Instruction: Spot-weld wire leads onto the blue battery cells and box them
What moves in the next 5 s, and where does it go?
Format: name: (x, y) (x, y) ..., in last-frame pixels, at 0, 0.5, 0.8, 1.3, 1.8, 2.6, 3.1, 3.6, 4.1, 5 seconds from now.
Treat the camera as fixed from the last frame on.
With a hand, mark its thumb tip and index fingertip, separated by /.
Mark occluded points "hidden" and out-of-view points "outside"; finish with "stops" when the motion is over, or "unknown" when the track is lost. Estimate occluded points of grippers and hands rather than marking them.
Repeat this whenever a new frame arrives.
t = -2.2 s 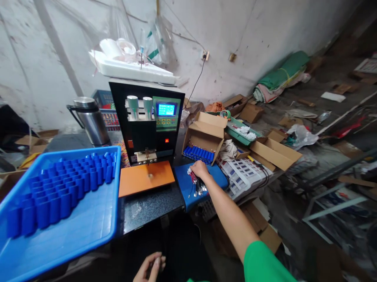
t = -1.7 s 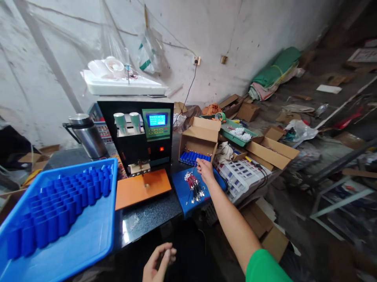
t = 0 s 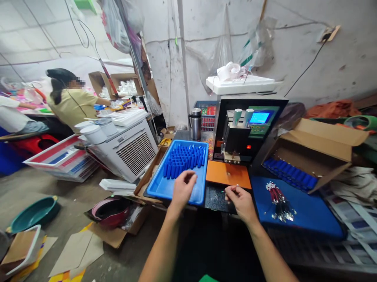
blue battery cell: hidden hidden hidden hidden hidden hidden (212, 156) (213, 156) (214, 158) (224, 164)
blue battery cell: hidden hidden hidden hidden (195, 178) (201, 162) (205, 151) (211, 152) (209, 154) (212, 155)
blue battery cell: hidden hidden hidden hidden (192, 177) (202, 163) (209, 153) (216, 153) (214, 153) (217, 155)
red and black wire lead: (225, 191) (232, 194) (235, 196) (238, 199) (240, 198) (242, 198) (241, 197) (240, 194) (240, 194) (243, 189)
left hand: (196, 175)/(196, 174) (169, 172)/(167, 172) (168, 172)/(167, 172) (171, 167)/(167, 166) (189, 174)/(182, 174) (193, 178)/(195, 175) (215, 148)/(209, 150) (222, 156)/(217, 152) (220, 159)/(211, 147) (228, 166)/(226, 166)
right hand: (226, 188)/(226, 193) (231, 194)/(231, 197) (234, 196)/(233, 199) (237, 198)/(235, 201) (238, 197)/(237, 200) (240, 197)/(237, 200) (240, 194)/(238, 197) (238, 192)/(236, 197) (239, 193)/(237, 197) (243, 186)/(240, 190)

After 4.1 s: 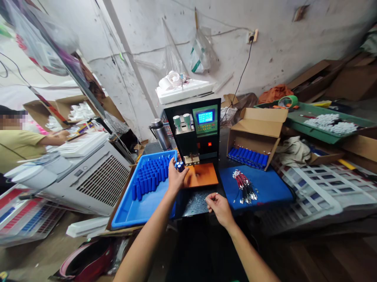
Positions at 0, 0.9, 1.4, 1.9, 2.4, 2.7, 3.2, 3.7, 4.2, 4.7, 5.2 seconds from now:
blue battery cell: (181, 168) (190, 172) (193, 168) stops
red and black wire lead: (209, 197) (209, 192) (199, 165) (196, 165) (196, 165) (197, 165) (196, 166) (197, 166) (200, 166) (199, 166) (197, 168)
left hand: (187, 167)/(176, 158) (194, 173)/(193, 173) (196, 171)/(197, 168) (196, 171)/(197, 167) (196, 171)/(196, 168) (196, 171)/(196, 168) (196, 171)/(196, 167) (196, 172)/(197, 169) (192, 178)/(189, 172) (189, 178)/(189, 181) (194, 176)/(192, 180)
right hand: (206, 197)/(208, 200) (207, 189)/(208, 193) (199, 164)/(201, 167) (196, 163)/(197, 165) (195, 163)/(197, 166) (195, 163)/(196, 166) (196, 163)/(196, 166) (196, 165)/(198, 169) (198, 165)/(202, 172) (198, 165)/(201, 171) (195, 172)/(197, 173)

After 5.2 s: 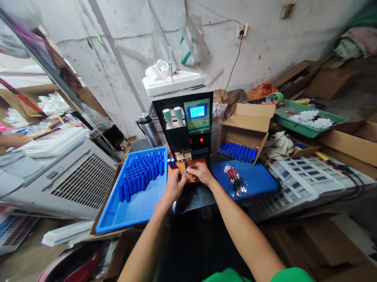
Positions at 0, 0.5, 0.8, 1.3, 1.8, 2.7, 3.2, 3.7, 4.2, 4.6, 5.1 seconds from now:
blue battery cell: (187, 166) (188, 169) (186, 175) (183, 180) (184, 171) (183, 168) (186, 167) (185, 168) (184, 165) (181, 167) (185, 165)
red and black wire lead: (189, 165) (190, 168) (188, 173) hidden hidden (191, 162) (193, 161) (192, 161) (193, 160) (190, 161) (188, 161)
left hand: (186, 174)/(184, 177) (189, 187)/(186, 190) outside unknown
right hand: (187, 169)/(189, 171) (187, 170)/(190, 173) (185, 177)/(190, 179) (183, 184)/(188, 184) (182, 173)/(187, 175) (190, 163)/(192, 166) (191, 161)/(191, 164) (191, 161)/(191, 164) (195, 158)/(195, 162) (193, 160)/(194, 164) (189, 161)/(190, 164)

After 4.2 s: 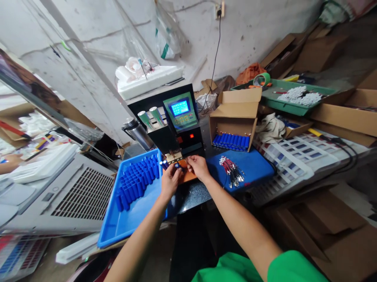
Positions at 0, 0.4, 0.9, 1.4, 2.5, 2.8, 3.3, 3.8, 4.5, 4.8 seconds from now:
blue battery cell: (177, 167) (174, 169) (176, 167) (176, 168) (177, 168) (177, 168) (177, 168) (176, 168) (186, 166) (191, 166)
red and black wire lead: (185, 160) (182, 162) (180, 162) (180, 163) (180, 164) (179, 164) (180, 164) (181, 167) (189, 167) (196, 168)
left hand: (181, 168)/(181, 165) (181, 168)/(181, 164) (180, 169)/(182, 165) (181, 169)/(182, 166) (181, 170)/(182, 166) (181, 170)/(182, 168) (181, 170)/(182, 167) (181, 170)/(182, 169) (184, 169)/(185, 165) (187, 172)/(189, 166)
right hand: (186, 158)/(187, 162) (184, 160)/(187, 164) (181, 162)/(182, 165) (180, 162)/(182, 166) (178, 162)/(182, 166) (177, 162)/(182, 166) (178, 163)/(182, 166) (181, 168)/(183, 169) (182, 165)/(182, 169) (194, 163)/(194, 166)

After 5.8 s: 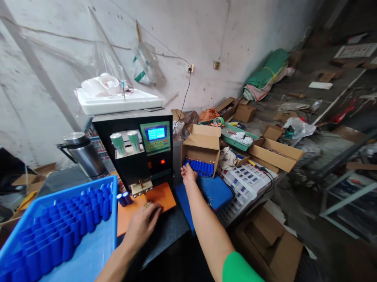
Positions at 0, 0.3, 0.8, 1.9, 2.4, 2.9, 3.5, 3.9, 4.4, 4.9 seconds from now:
blue battery cell: (186, 165) (185, 166) (187, 164) (187, 167) (191, 173) stops
blue battery cell: (122, 201) (122, 201) (122, 201) (122, 201) (122, 201) (122, 201) (122, 201) (122, 201) (122, 201) (115, 210)
red and black wire lead: hidden hidden hidden hidden (194, 182) (197, 174) (190, 181) (168, 199) (149, 219) (164, 207)
left hand: (160, 209)/(161, 208) (161, 209)/(162, 208) (161, 209)/(162, 208) (162, 208)/(163, 208) (162, 208)/(162, 207) (162, 207)/(162, 206) (167, 213)/(166, 207) (165, 215)/(165, 213) (149, 221)/(147, 228) (126, 211)/(122, 199)
right hand: (186, 163)/(186, 166) (180, 169)/(179, 170) (184, 171)/(183, 171) (188, 169)/(184, 165) (195, 181)/(193, 183) (197, 169)/(196, 171) (190, 173)/(190, 175) (169, 190)/(169, 194) (151, 217)/(153, 218) (163, 206)/(165, 209)

